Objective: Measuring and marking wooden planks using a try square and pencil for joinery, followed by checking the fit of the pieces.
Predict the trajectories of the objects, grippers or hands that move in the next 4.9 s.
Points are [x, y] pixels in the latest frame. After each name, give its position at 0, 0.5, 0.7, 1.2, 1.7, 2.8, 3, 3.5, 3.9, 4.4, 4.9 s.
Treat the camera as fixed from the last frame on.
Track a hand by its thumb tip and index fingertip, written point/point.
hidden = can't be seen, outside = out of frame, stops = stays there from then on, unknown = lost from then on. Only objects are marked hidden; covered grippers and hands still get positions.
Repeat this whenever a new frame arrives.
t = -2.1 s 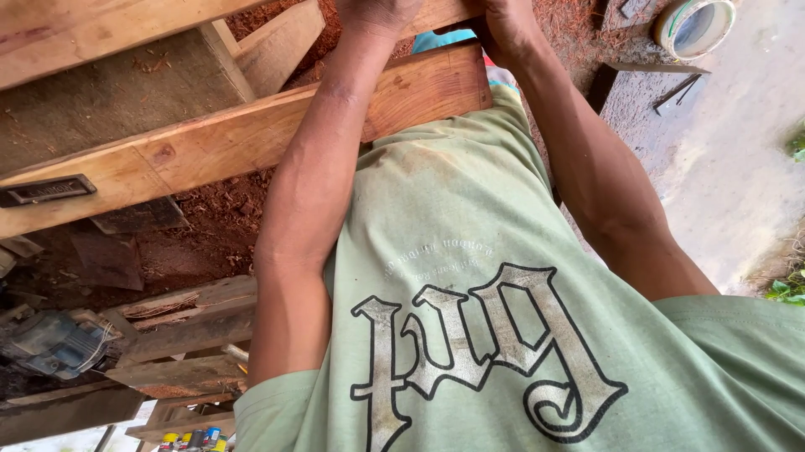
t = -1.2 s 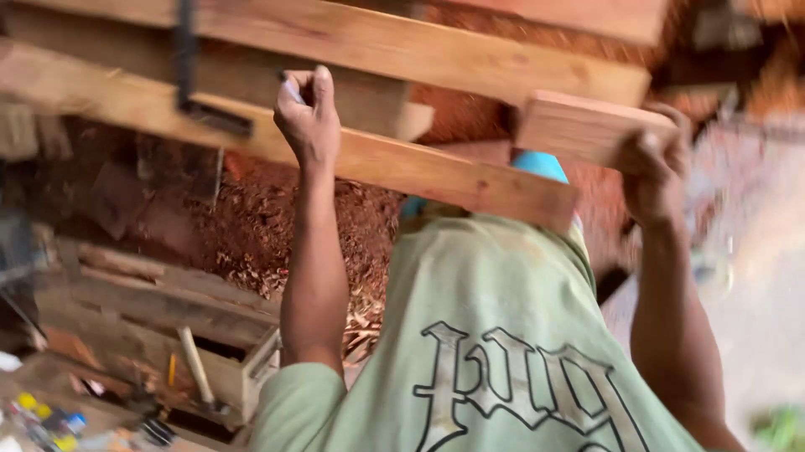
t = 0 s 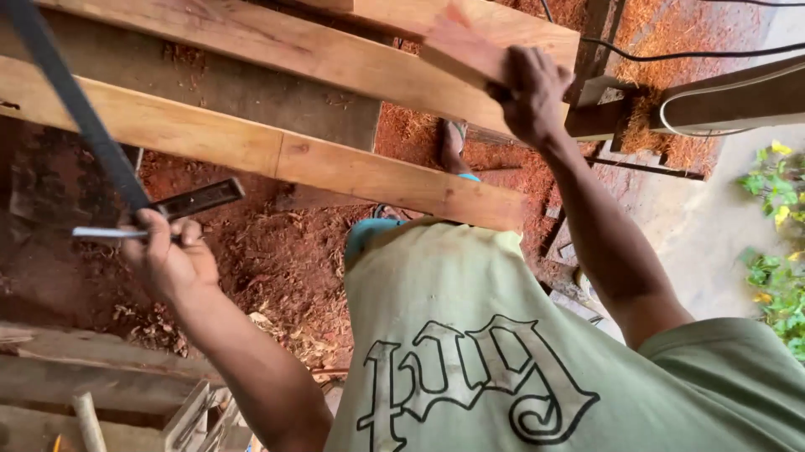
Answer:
short reddish wooden block: [481, 56] [449, 98] [484, 108] [467, 89] stops
steel try square with black handle: [96, 138] [357, 39] [412, 44] [466, 71] [491, 73] [485, 58] [477, 68] [471, 81] [469, 86] stops
white pen with black ends: [111, 234] [295, 107] [338, 100] [413, 101] [447, 106] [439, 102] [439, 101] [442, 100] [445, 103] [424, 101] [423, 88]
left hand: [150, 211]/[142, 212] [333, 110]/[326, 114] [376, 107]/[372, 113] [448, 118]/[435, 124] [490, 120]/[470, 125] [469, 113]/[460, 128] [472, 113]/[458, 129] [471, 114]/[464, 129] [469, 112]/[470, 108] [442, 108]/[447, 113] [445, 69]/[434, 93]
right hand: [484, 90]/[501, 70] [449, 122]/[462, 85] [483, 129]/[497, 96] [501, 114]/[499, 75] [483, 166]/[485, 92] [497, 121]/[473, 107] [491, 122]/[475, 98] [495, 132]/[479, 96] [492, 131]/[477, 95] [493, 132]/[477, 98] [486, 132]/[474, 101]

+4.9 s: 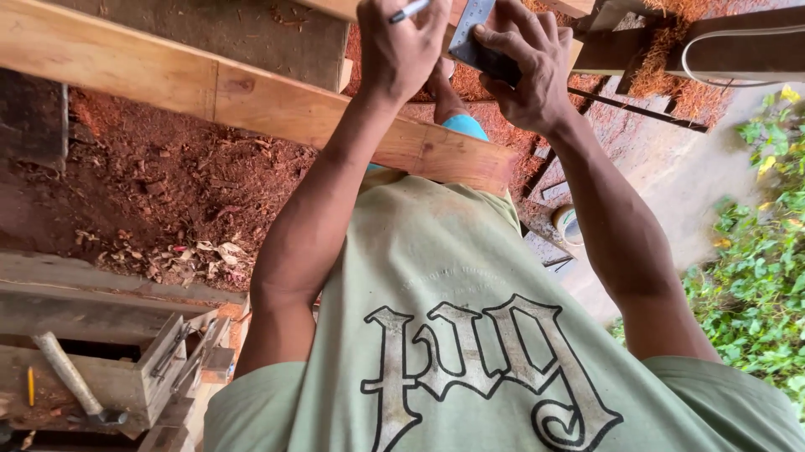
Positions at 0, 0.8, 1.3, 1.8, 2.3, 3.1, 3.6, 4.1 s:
steel try square with black handle: [472, 23] [472, 17] [546, 52] [549, 68] [514, 36] [513, 27] [513, 35] [506, 31]
white pen with black ends: [409, 11] [432, 50] [502, 109] [513, 141] [527, 108] [547, 63] [548, 63] [554, 61]
left hand: outside/[423, 20] [443, 32]/[441, 46] [548, 120]/[552, 71] [521, 156]/[527, 108] [464, 80]/[479, 60] [468, 42]/[501, 34] [463, 7]/[515, 31] [461, 40]/[503, 28]
right hand: [486, 74]/[475, 31] [491, 79]/[473, 36] [524, 138]/[562, 59] [511, 158]/[534, 126] [616, 86]/[612, 92] [521, 45]/[535, 50] [522, 39]/[536, 58] [525, 39]/[543, 43]

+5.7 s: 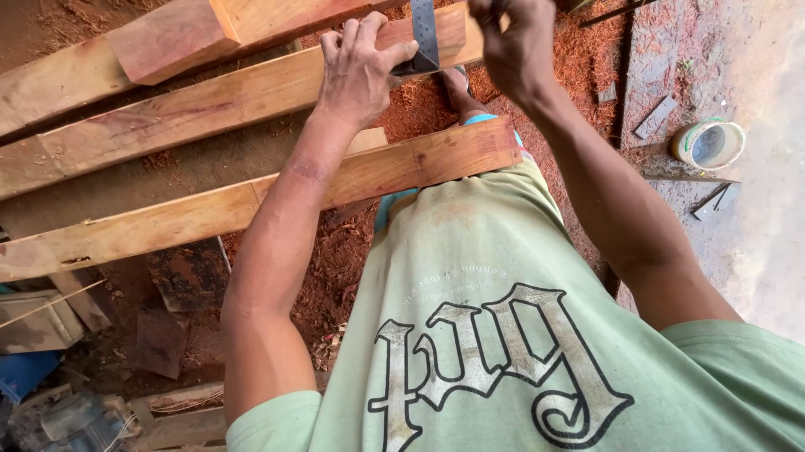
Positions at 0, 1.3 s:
short reddish wooden block: [402, 33] [422, 42]
steel try square with black handle: [424, 30] [392, 13]
left hand: [388, 73]/[415, 47] [389, 72]/[380, 45]

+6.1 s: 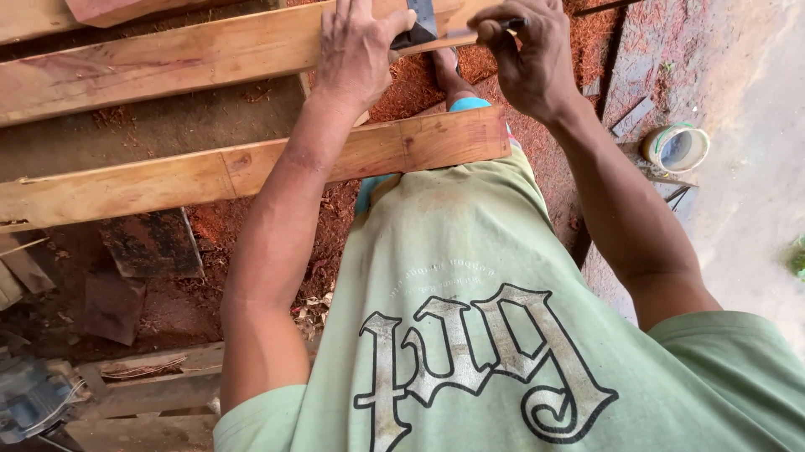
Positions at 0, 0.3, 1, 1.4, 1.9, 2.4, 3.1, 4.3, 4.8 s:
short reddish wooden block: [447, 15] [447, 15] [447, 15] [447, 15] [384, 20] [359, 28] stops
steel try square with black handle: [421, 18] [422, 15] [347, 41] [285, 86] [372, 35] [380, 10] [384, 32] hidden [395, 44]
white pen with black ends: [484, 29] [442, 58] [366, 110] [340, 152] [398, 127] [408, 96] [403, 93] [317, 117] [334, 86]
left hand: [378, 47]/[408, 16] [381, 45]/[408, 13] [326, 102]/[358, 86] [311, 125]/[314, 117] [390, 79]/[389, 76] [402, 40]/[404, 40] [397, 40]/[398, 31] [302, 99]/[324, 100] unknown
right hand: [481, 19]/[472, 32] outside/[485, 14] [385, 116]/[378, 106] [380, 57]/outside [404, 60]/outside [425, 51]/[386, 19] [431, 47]/[384, 17] unknown

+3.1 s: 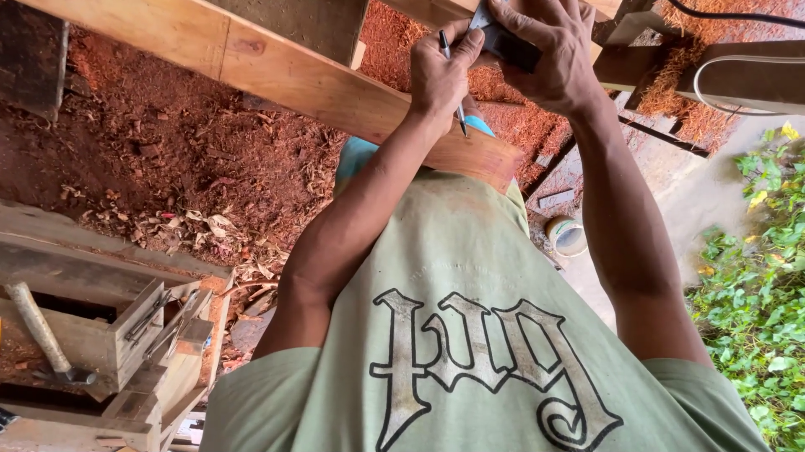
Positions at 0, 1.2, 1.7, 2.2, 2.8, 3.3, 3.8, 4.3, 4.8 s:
short reddish wooden block: [465, 6] [465, 6] [465, 6] [465, 6] [465, 6] [535, 88] [500, 120] [507, 115] [518, 106]
steel try square with black handle: [488, 20] hidden [491, 39] [496, 45] outside outside outside stops
white pen with black ends: [453, 83] [380, 56] [419, 38] [460, 19] [284, 14] [162, 10] [431, 75] [429, 76] [447, 82]
left hand: [482, 32]/[485, 23] [380, 28]/[397, 44] unknown

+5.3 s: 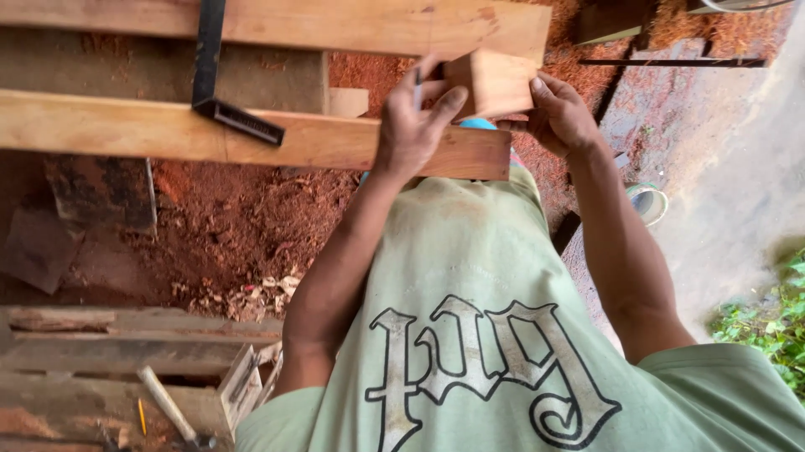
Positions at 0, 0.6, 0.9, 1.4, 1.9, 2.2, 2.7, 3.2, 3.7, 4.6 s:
short reddish wooden block: [491, 84] [473, 109] [495, 70] [458, 101] [458, 112] [460, 111] [471, 109] [467, 108] stops
white pen with black ends: [418, 89] [410, 116] [378, 117] [385, 87] [387, 85] [374, 82] [422, 110] [422, 108] [424, 112] [428, 128]
left hand: [460, 98]/[443, 53] [459, 135]/[446, 90] [424, 132]/[409, 99] [422, 103]/[400, 80] [412, 96]/[402, 85] [348, 61]/[400, 76] [459, 96]/[448, 109] [436, 98]/[437, 120] [442, 97]/[441, 121] [445, 107]/[438, 134]
right hand: [532, 80]/[509, 76] [479, 146]/[525, 37] [506, 120]/[515, 47] [495, 103]/[521, 73] [493, 109]/[493, 101] [496, 113]/[489, 103] [484, 133]/[490, 90] [486, 133]/[487, 101] stops

